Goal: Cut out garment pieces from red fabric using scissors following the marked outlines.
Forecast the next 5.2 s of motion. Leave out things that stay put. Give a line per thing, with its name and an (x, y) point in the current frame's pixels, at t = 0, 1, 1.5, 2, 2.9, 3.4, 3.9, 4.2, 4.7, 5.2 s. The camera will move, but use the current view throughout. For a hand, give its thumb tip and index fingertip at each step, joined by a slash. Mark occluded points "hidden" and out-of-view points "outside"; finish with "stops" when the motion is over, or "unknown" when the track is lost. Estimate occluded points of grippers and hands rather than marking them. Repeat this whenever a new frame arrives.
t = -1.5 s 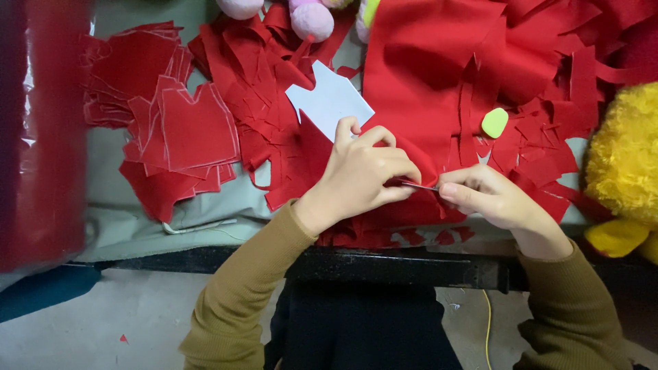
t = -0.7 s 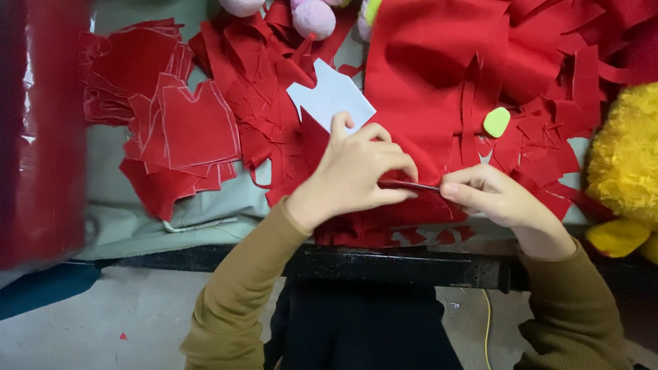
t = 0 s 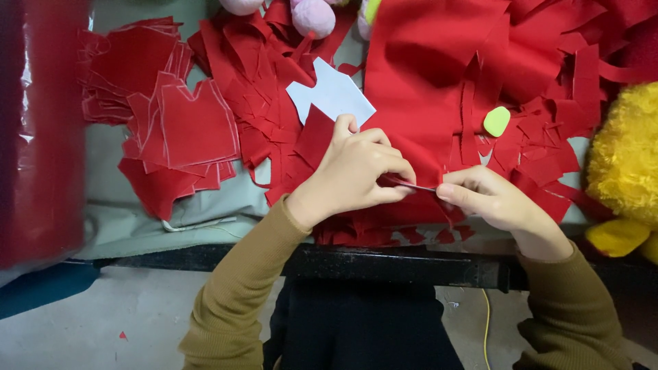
small black thread snips: (434, 190) (430, 191) (424, 193) (424, 193) (438, 184) (462, 168) (443, 172) (453, 174) (436, 182) (431, 190)
red fabric piece with chalk outline: (389, 180) (389, 181) (392, 184) (392, 184) (378, 172) (381, 170) (381, 169) (380, 169) (386, 174) (390, 181)
left hand: (407, 186)/(406, 180) (406, 188)/(408, 182) (408, 189)/(410, 185) (407, 192)/(409, 184) (390, 181)/(390, 176) (392, 158)/(394, 150) (404, 158)/(402, 146) (391, 160)/(391, 148) (405, 181)/(407, 173) (407, 191)/(408, 183)
right hand: (440, 189)/(453, 215) (437, 190)/(456, 217) (430, 193)/(444, 217) (433, 193)/(447, 216) (441, 186)/(456, 214) (438, 178)/(429, 161) (424, 189)/(425, 169) (432, 179)/(434, 186) (441, 178)/(464, 206) (436, 175)/(446, 217)

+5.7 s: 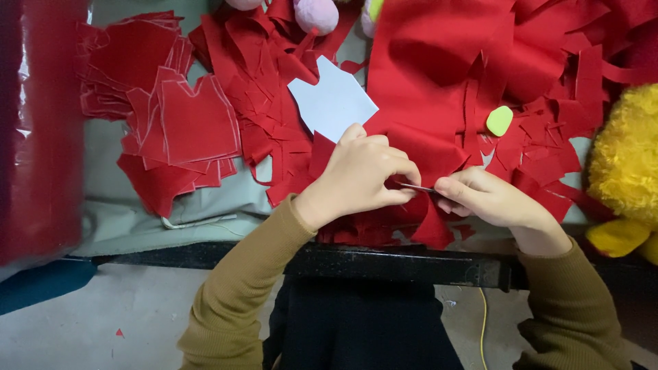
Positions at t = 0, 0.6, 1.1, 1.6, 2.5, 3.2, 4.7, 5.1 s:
small black thread snips: (432, 190) (430, 192) (434, 185) (452, 163) (501, 116) (455, 160) (433, 166) (453, 151)
red fabric piece with chalk outline: (393, 182) (395, 184) (394, 182) (379, 171) (419, 139) (415, 158) (390, 120) (393, 111)
left hand: (409, 190)/(410, 184) (410, 194)/(414, 186) (408, 193)/(413, 177) (402, 155)/(403, 134) (425, 179)/(423, 202) (423, 130)/(410, 144) (384, 109)/(380, 81) (405, 131)/(377, 65)
right hand: (437, 178)/(451, 216) (435, 185)/(461, 220) (437, 176)/(455, 213) (426, 200)/(444, 178) (496, 133)/(508, 156) (441, 182)/(463, 192) (441, 171)/(427, 173) (465, 153)/(448, 173)

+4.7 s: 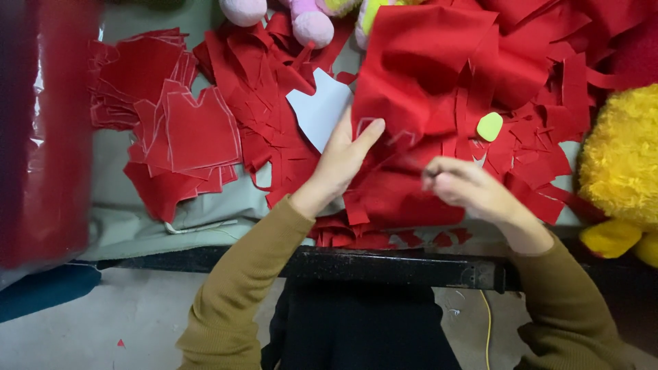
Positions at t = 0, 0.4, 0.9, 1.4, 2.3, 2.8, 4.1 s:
small black thread snips: (430, 173) (448, 158) (445, 156) (436, 161) (427, 169) stops
red fabric piece with chalk outline: (387, 128) (388, 120) (392, 144) (386, 139) (384, 130) stops
left hand: (380, 118)/(376, 92) (400, 139)/(372, 76) (411, 159)/(387, 111) (416, 134)/(394, 122) (409, 146)/(367, 102) (415, 149)/(371, 105) (415, 151)/(372, 103)
right hand: (437, 177)/(423, 179) (459, 159)/(444, 179) (456, 156)/(441, 177) (444, 166)/(428, 180) (428, 180)/(417, 174) (424, 182)/(411, 176) (426, 180)/(413, 179)

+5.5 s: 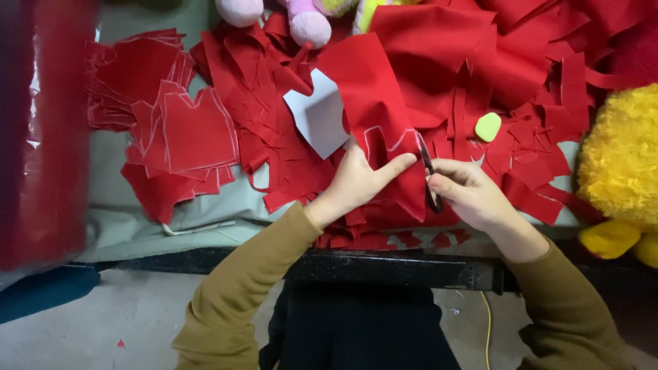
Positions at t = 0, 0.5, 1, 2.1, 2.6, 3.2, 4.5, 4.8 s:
red fabric piece with chalk outline: (385, 132) (384, 131) (387, 130) (391, 135) (394, 136) (393, 136) (398, 140) (399, 140)
left hand: (415, 154)/(388, 121) (413, 156)/(389, 124) (413, 155)/(386, 122) (418, 157)/(388, 120) (420, 160)/(391, 123) (422, 158)/(392, 122) (424, 165)/(403, 133) (423, 169)/(405, 138)
right hand: (424, 178)/(411, 182) (427, 183)/(414, 184) (426, 181)/(412, 182) (429, 173)/(417, 177) (422, 167)/(407, 171) (425, 169)/(411, 172) (428, 164)/(416, 169) (427, 164)/(417, 173)

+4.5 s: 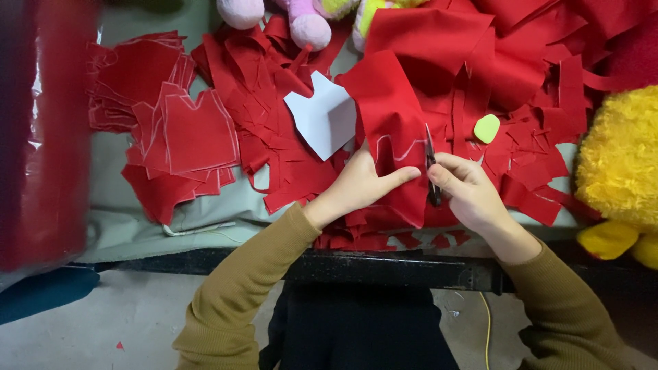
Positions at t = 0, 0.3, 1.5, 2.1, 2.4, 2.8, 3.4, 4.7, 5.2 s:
small black thread snips: (431, 163) (433, 162) (432, 164) (432, 168) (432, 166) (433, 166) (433, 168) (431, 173) (441, 153)
red fabric piece with chalk outline: (397, 141) (398, 142) (396, 154) (397, 155) (397, 154) (398, 154) (399, 155) (392, 169) (392, 150)
left hand: (423, 166)/(402, 134) (422, 170)/(404, 139) (418, 168)/(401, 133) (419, 170)/(404, 131) (421, 167)/(403, 130) (420, 168)/(403, 133) (424, 170)/(407, 135) (406, 181)/(401, 131) (371, 160)/(390, 104)
right hand: (426, 165)/(414, 170) (425, 165)/(415, 173) (438, 167)/(426, 179) (438, 172)/(428, 185) (438, 170)/(426, 183) (438, 170)/(427, 183) (438, 173)/(434, 189) (437, 177)/(432, 192) (449, 160)/(440, 173)

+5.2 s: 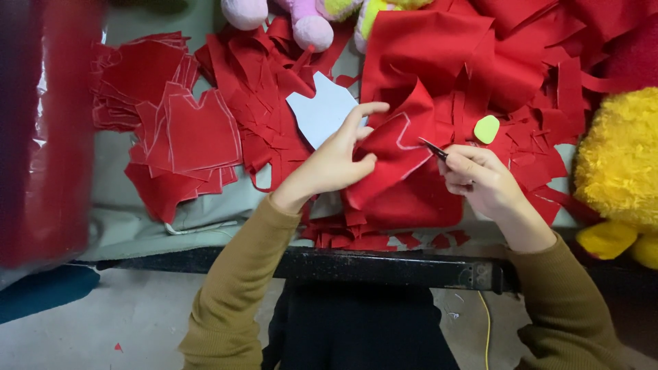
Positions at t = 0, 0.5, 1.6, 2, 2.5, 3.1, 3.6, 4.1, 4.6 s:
small black thread snips: (441, 153) (442, 151) (419, 164) (418, 162) (424, 161) (427, 155) (419, 161) (424, 160) (424, 164)
red fabric piece with chalk outline: (393, 149) (393, 140) (392, 127) (396, 124) (400, 125) (399, 116) (390, 108) (392, 114) (390, 119)
left hand: (371, 160)/(390, 104) (373, 164)/(378, 112) (385, 147)/(380, 105) (389, 143)/(380, 95) (400, 153)/(384, 98) (395, 140)/(391, 90) (372, 132)/(373, 117) (409, 154)/(381, 117) (412, 156)/(389, 124)
right hand: (448, 160)/(439, 173) (448, 156)/(440, 169) (427, 167)/(414, 181) (425, 166)/(413, 177) (430, 164)/(415, 176) (436, 158)/(421, 170) (427, 166)/(414, 179) (430, 165)/(419, 180) (431, 169)/(422, 182)

